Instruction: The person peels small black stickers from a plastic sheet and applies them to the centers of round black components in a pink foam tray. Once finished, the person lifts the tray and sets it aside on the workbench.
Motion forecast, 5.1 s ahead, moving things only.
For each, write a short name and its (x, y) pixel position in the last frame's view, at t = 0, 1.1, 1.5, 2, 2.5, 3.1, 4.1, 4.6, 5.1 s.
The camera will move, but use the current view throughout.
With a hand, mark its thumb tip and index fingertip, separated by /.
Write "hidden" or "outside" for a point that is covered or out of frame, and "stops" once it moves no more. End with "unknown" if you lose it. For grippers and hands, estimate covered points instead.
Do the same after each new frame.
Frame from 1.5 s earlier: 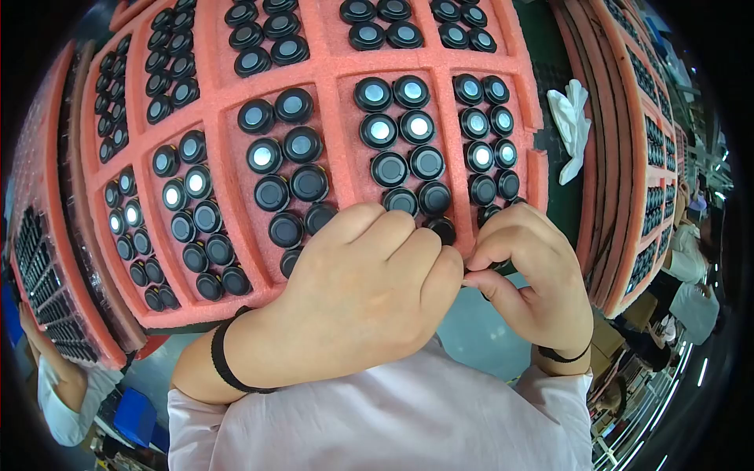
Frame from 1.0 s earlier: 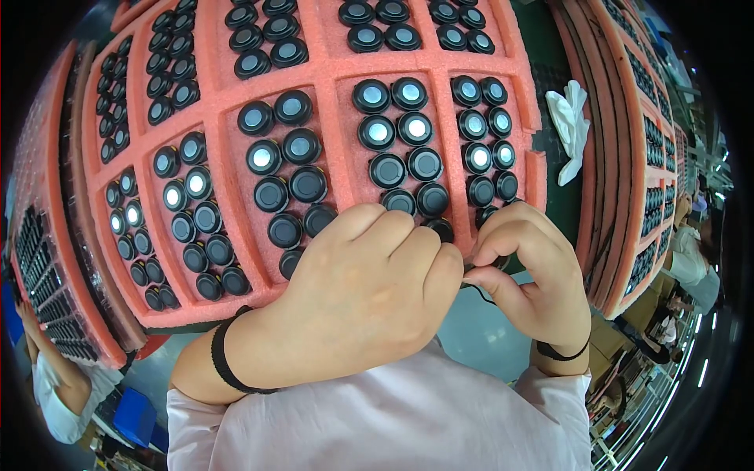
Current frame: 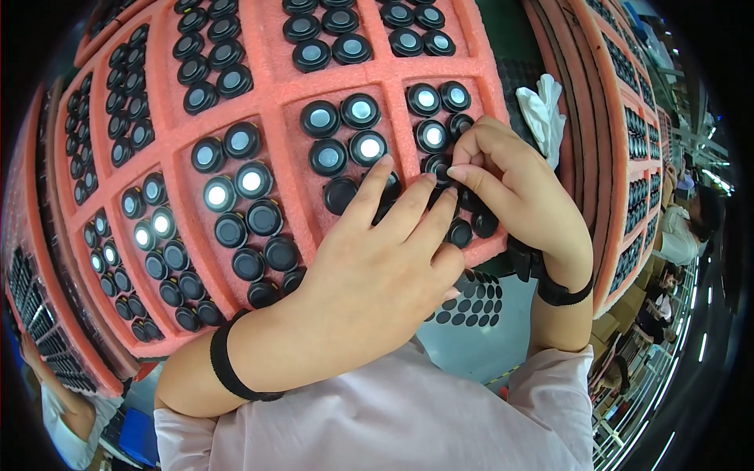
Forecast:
clear plastic sheet of black stickers: (470, 299) (472, 298) (481, 283) (481, 286) (477, 288) (492, 274) (491, 282) stops
small round black sticker: hidden hidden hidden hidden hidden (493, 248) (469, 163) stops
left hand: (435, 295)/(427, 265) (433, 294)/(426, 265) (436, 288)/(438, 256) (434, 287)/(441, 258) (439, 285)/(444, 255) (443, 272)/(434, 244) (451, 275)/(448, 243) stops
right hand: (455, 172)/(463, 166) (462, 164)/(469, 156) (487, 263)/(498, 241) (469, 273)/(486, 255) (469, 272)/(488, 257) (491, 255)/(502, 236) (477, 164)/(486, 157) (475, 164)/(486, 158) (479, 155)/(485, 148)

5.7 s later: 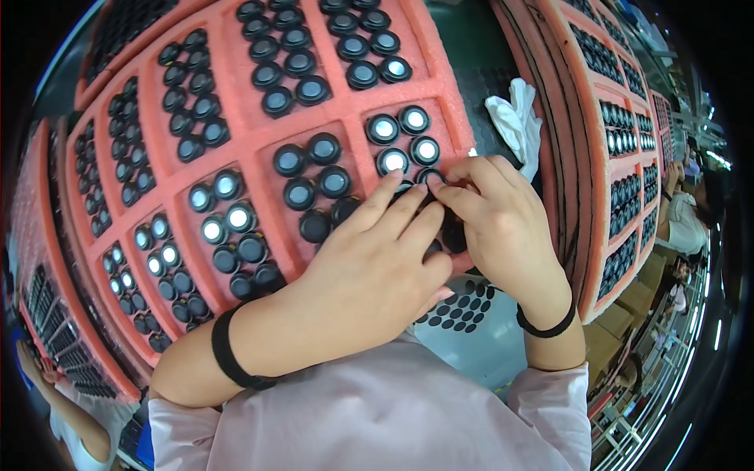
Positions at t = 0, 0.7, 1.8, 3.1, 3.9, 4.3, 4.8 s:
clear plastic sheet of black stickers: (459, 306) (343, 444) (158, 404) (151, 382) (168, 360) stops
small round black sticker: hidden hidden (151, 408) (129, 375) (113, 305) stops
left hand: (430, 295)/(420, 270) (304, 445)/(273, 437) (164, 403)/(141, 400) (162, 380)/(143, 362) (172, 356)/(150, 351) stops
right hand: (464, 206)/(442, 187) (378, 437)/(356, 405) (168, 400)/(146, 399) (136, 357)/(121, 356) (117, 292)/(115, 284) (118, 292)/(115, 285) (118, 284)/(113, 280)

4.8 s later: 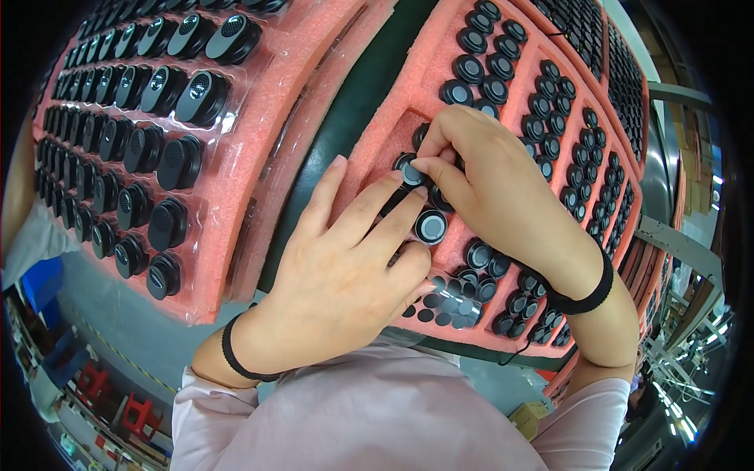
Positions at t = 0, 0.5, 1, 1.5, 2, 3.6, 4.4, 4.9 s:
clear plastic sheet of black stickers: (444, 301) (459, 294) (467, 288) (468, 280) (459, 279) (465, 299) (486, 280) (488, 284)
left hand: (414, 289)/(400, 264) (427, 287)/(416, 251) (431, 279)/(427, 250) (428, 289)/(445, 253) (429, 283)/(442, 240) (429, 292)/(437, 264) (446, 287)/(459, 261) (454, 286)/(469, 259)
right hand: (427, 159)/(435, 151) (482, 275)/(485, 253) (479, 289)/(484, 262) (474, 284)/(485, 266) (470, 273)/(483, 263) (459, 183)/(467, 177) (497, 297)/(511, 277) (503, 284)/(519, 274)

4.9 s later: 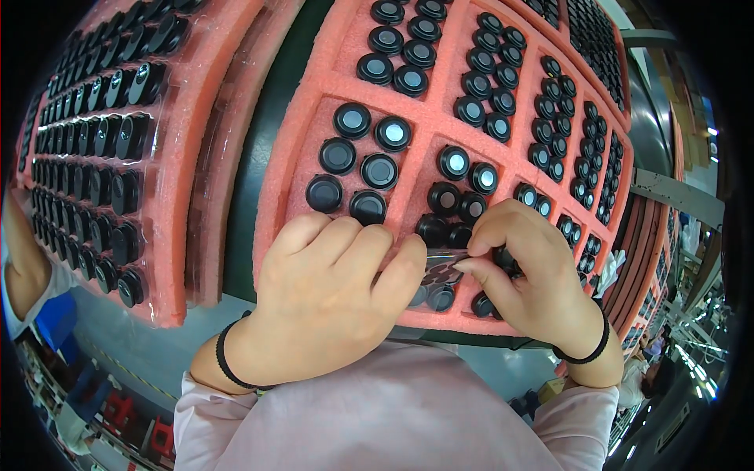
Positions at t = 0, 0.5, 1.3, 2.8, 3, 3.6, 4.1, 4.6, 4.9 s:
clear plastic sheet of black stickers: (441, 268) (440, 274) (462, 311) hidden (461, 307) (463, 308) (452, 329) (484, 339) (502, 347)
small round black sticker: hidden (462, 257) (469, 211) (443, 199) (443, 199) (444, 195) (453, 190) stops
left hand: (402, 275)/(409, 244) (400, 275)/(408, 243) (424, 302)/(431, 271) unknown
right hand: (465, 266)/(477, 253) (470, 270)/(483, 248) (475, 215)/(480, 200) (458, 196)/(469, 191) (460, 198)/(468, 191) (474, 224)/(449, 198) (491, 300)/(488, 258) (498, 361)/(520, 314) (508, 354)/(534, 325)

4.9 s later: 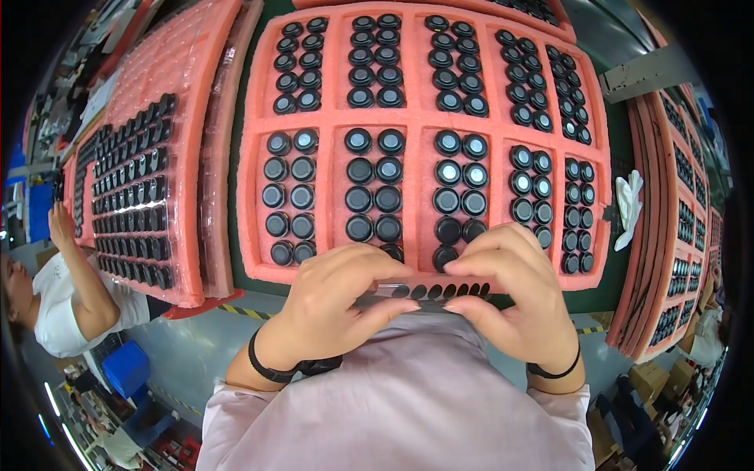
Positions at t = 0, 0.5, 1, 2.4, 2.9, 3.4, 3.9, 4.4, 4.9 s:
clear plastic sheet of black stickers: (434, 294) (411, 299) (404, 295) (436, 260) (436, 260) (438, 257) (452, 260) (444, 261) (473, 283)
left hand: (408, 307)/(402, 271) (410, 301)/(405, 276) (403, 304)/(391, 274) (406, 275)/(384, 239) (406, 275)/(384, 241) (408, 279)/(392, 241) (421, 281)/(419, 247) (426, 276)/(420, 242) (432, 312)/(425, 261)
right hand: (449, 303)/(455, 262) (423, 306)/(428, 291) (417, 297)/(420, 287) (401, 166)/(408, 160) (399, 166)/(403, 159) (430, 196)/(432, 185) (447, 272)/(445, 246) (452, 267)/(452, 250) (465, 260)/(468, 238)

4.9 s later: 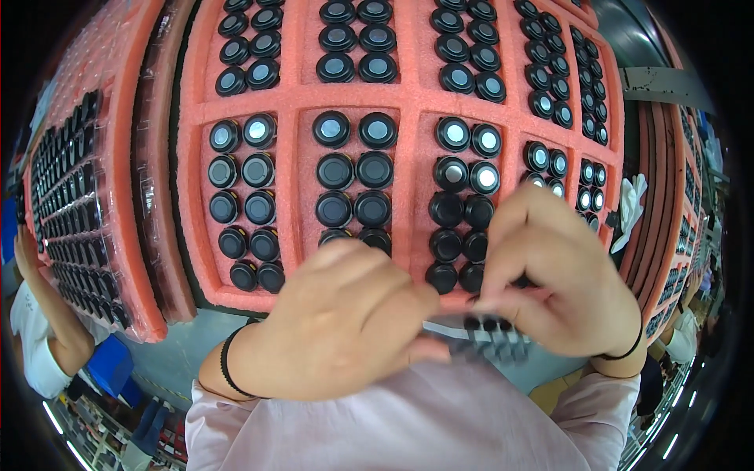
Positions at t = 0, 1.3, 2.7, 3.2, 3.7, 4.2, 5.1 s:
clear plastic sheet of black stickers: (485, 336) (492, 293) (506, 281) (494, 285) (530, 302) (517, 284) (518, 284)
small round black sticker: (474, 301) (446, 173) stops
small round black sticker: hidden hidden hidden (497, 282) (492, 179) (481, 176) (480, 174)
left hand: (432, 358)/(426, 303) (450, 303)/(433, 257) (459, 295)/(482, 258) (467, 293)/(472, 250) (481, 317)/(489, 270) (472, 293)/(470, 251) (469, 293)/(470, 251)
right hand: (477, 303)/(487, 284) (460, 168)/(469, 162) (500, 284)/(513, 271) (508, 283)/(520, 271) (507, 185)/(512, 172) (497, 175)/(504, 168) (503, 164)/(511, 158)

